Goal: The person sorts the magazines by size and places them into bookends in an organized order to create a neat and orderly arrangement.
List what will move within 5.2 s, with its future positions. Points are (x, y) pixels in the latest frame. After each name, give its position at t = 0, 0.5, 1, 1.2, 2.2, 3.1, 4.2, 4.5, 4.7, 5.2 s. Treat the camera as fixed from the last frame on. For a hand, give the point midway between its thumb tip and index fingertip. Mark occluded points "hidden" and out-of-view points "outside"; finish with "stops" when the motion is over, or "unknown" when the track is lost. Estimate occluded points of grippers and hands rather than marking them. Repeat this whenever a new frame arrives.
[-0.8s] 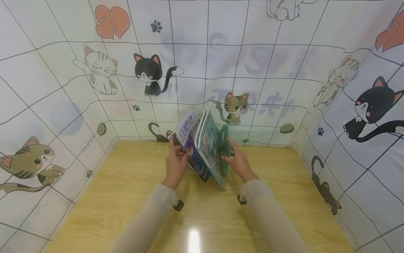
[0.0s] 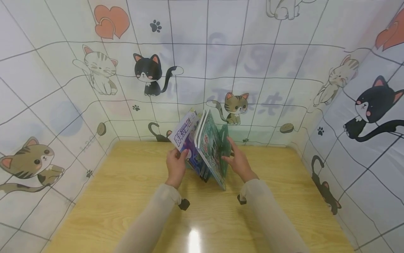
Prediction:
purple magazine: (187, 140) (186, 140) (186, 140) (186, 140) (188, 133) (189, 131) (189, 137) stops

